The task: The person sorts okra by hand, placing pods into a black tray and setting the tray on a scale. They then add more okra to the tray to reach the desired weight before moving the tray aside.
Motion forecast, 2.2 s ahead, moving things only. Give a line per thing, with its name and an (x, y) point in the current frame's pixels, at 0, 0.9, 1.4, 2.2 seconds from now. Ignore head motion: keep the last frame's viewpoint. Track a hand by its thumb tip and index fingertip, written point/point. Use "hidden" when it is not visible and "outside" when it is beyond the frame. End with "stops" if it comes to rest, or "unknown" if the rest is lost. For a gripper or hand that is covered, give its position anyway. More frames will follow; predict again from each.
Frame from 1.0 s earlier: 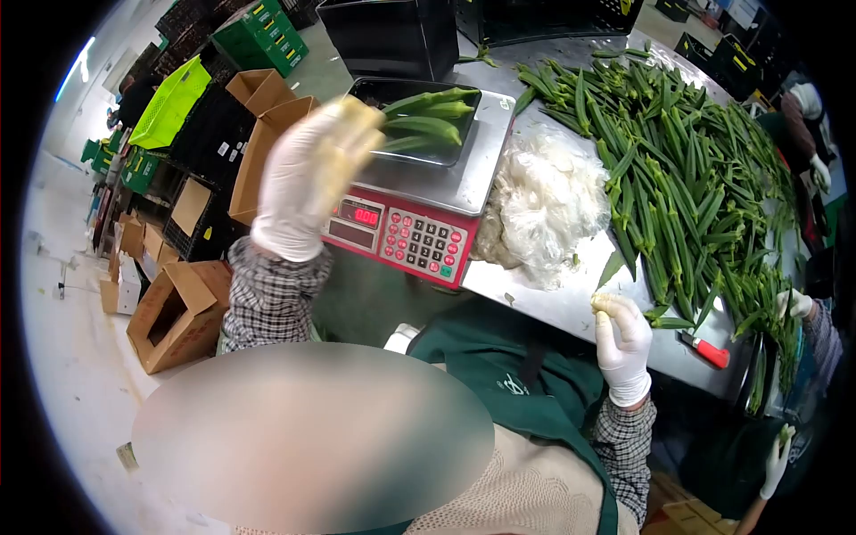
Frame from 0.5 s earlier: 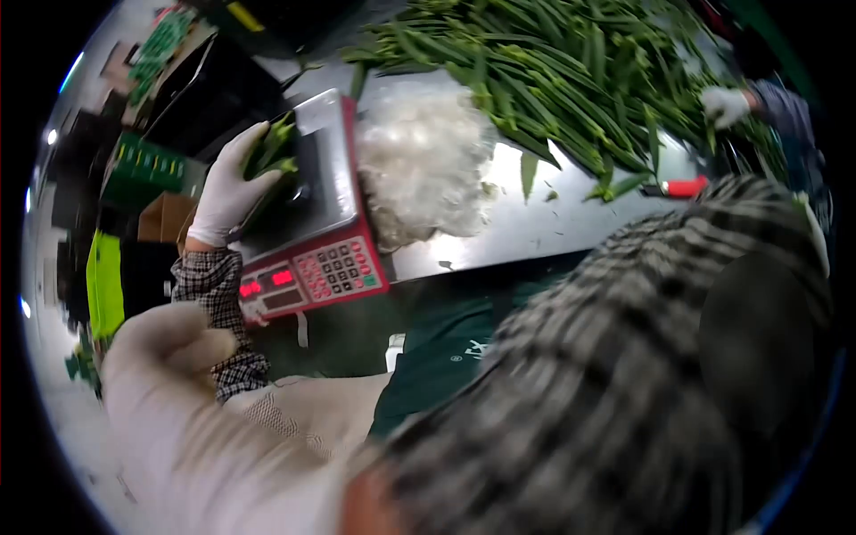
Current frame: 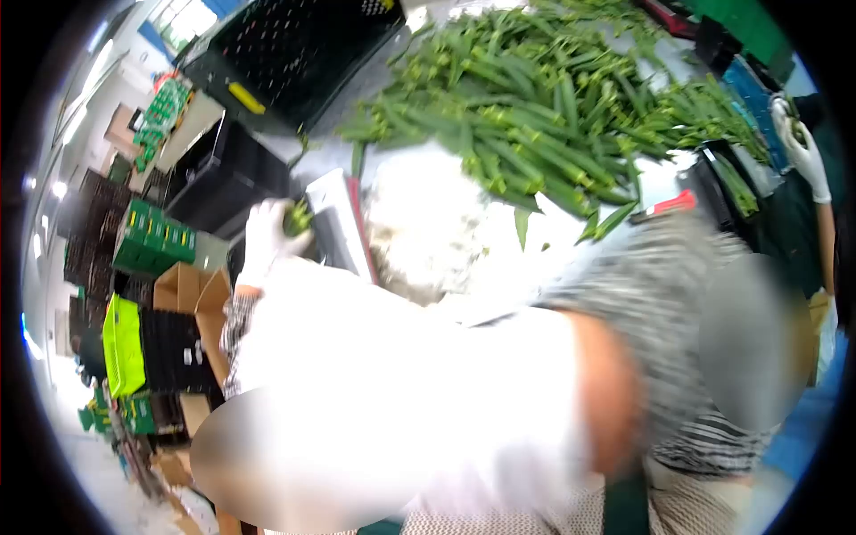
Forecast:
bunch of okra pods: (297, 218) (288, 240) (284, 250) (284, 250)
left hand: (303, 230)/(291, 203) (296, 251)/(282, 219) (538, 285)/(547, 275) (547, 278)/(553, 270)
right hand: (358, 377)/(357, 359) (340, 270)/(307, 244) (595, 227)/(593, 208) (704, 218)/(693, 217)

